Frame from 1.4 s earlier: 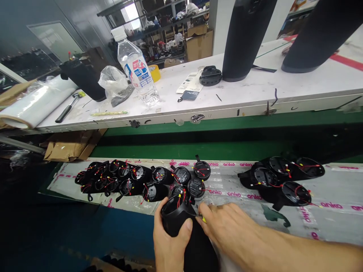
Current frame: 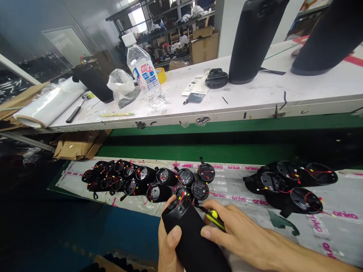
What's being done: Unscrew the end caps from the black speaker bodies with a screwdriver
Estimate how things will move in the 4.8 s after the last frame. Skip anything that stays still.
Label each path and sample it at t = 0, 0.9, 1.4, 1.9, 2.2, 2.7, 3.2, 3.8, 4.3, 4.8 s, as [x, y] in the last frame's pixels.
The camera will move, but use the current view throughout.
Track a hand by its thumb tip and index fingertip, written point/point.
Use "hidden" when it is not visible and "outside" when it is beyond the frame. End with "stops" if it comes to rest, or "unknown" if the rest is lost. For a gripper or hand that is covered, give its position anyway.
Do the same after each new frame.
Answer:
yellow and black hand tool: [214, 217] [237, 214] [217, 214] [214, 217] hidden hidden hidden [218, 208] hidden hidden
black cylindrical speaker body: [193, 236] [196, 233] [201, 234] stops
left hand: [174, 222]/[173, 198] [187, 216]/[178, 192] [201, 219]/[187, 194] [202, 216]/[188, 195] [204, 218]/[189, 196] [203, 216]/[187, 197] [203, 215]/[187, 197] [195, 212]/[184, 195] [200, 214]/[186, 196] [202, 214]/[188, 196]
right hand: [206, 231]/[202, 213] [217, 207]/[212, 204] [213, 216]/[219, 216] [216, 214]/[219, 215] [226, 211]/[220, 213] [233, 214]/[215, 208] [231, 213]/[218, 212] [213, 209]/[216, 209] [209, 213]/[216, 213] [218, 209]/[217, 212]

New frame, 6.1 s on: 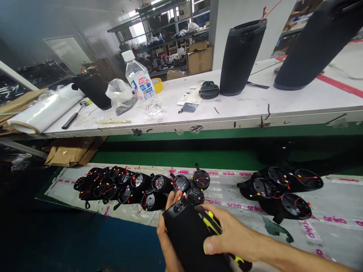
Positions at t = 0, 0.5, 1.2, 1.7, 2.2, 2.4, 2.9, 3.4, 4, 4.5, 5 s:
yellow and black hand tool: [220, 233] [211, 231] hidden hidden hidden [222, 206] [258, 161] [271, 150] [290, 157] [247, 190] [219, 222]
black cylindrical speaker body: [193, 238] [193, 241] [200, 251] [202, 251] [202, 248] [202, 245] [221, 217] [217, 199] [217, 193] [216, 195] [215, 197]
black cylindrical speaker body: hidden hidden hidden hidden hidden hidden hidden hidden [250, 163] [214, 223] [201, 245]
left hand: [158, 212]/[170, 197] [179, 220]/[173, 199] [193, 229]/[183, 200] [196, 228]/[185, 199] [198, 229]/[184, 199] [188, 226]/[184, 198] [221, 221]/[205, 192] [219, 209]/[225, 190] [211, 195]/[212, 183] [213, 217]/[210, 186] [206, 229]/[187, 198]
right hand: [204, 251]/[193, 214] [210, 240]/[201, 227] [211, 220]/[212, 222] [219, 215]/[217, 220] [215, 221]/[215, 222] [213, 208]/[212, 207] [250, 161]/[251, 162] [254, 154]/[256, 148] [271, 159]/[272, 159] [239, 201]/[233, 194] [215, 227]/[224, 228]

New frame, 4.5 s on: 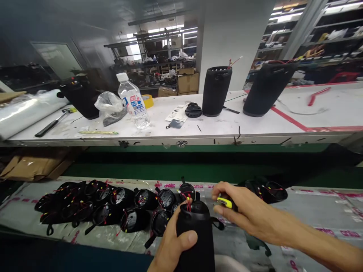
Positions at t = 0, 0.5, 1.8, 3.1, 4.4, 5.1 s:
yellow and black hand tool: [225, 202] [201, 238] [204, 239] [202, 236] [198, 234] [198, 237]
black cylindrical speaker body: [195, 238] [182, 265] [187, 267] [186, 268] [182, 265] [183, 270]
left hand: [194, 231]/[194, 199] [187, 246]/[171, 214] [192, 245]/[174, 218] [187, 244]/[169, 218] [178, 238]/[173, 215] [182, 239]/[168, 220]
right hand: [218, 214]/[214, 207] [197, 244]/[205, 244] [201, 239]/[206, 240] [202, 239]/[206, 241] [194, 239]/[203, 241] [198, 238]/[206, 244]

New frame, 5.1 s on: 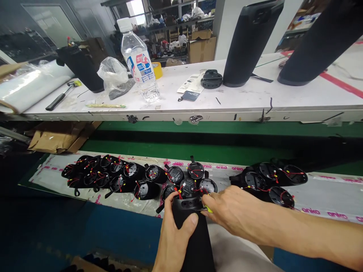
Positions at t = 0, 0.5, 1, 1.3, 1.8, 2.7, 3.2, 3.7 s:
yellow and black hand tool: [208, 209] [207, 209] [207, 207] [203, 209] [206, 212] [204, 215] [208, 199] [195, 215]
black cylindrical speaker body: [193, 234] [190, 234] [188, 234] [188, 235] [190, 237] [189, 236] [186, 234] [182, 233]
left hand: [192, 210]/[178, 192] [181, 212]/[187, 189] [179, 214]/[180, 189] [187, 216]/[178, 191] [192, 217]/[176, 194] [181, 216]/[177, 190] [171, 212]/[170, 192] [175, 211]/[161, 196]
right hand: [208, 210]/[216, 216] [201, 214]/[209, 213] [202, 211]/[212, 215] [200, 213]/[209, 216] [212, 214]/[214, 219] [199, 215]/[203, 211] [200, 203]/[205, 204] [193, 217]/[199, 221]

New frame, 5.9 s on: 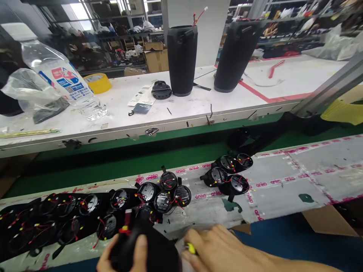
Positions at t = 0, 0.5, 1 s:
yellow and black hand tool: [191, 248] [217, 205] [224, 207]
right hand: [187, 259]/[193, 254] [214, 205]/[205, 204] [185, 207]/[183, 189]

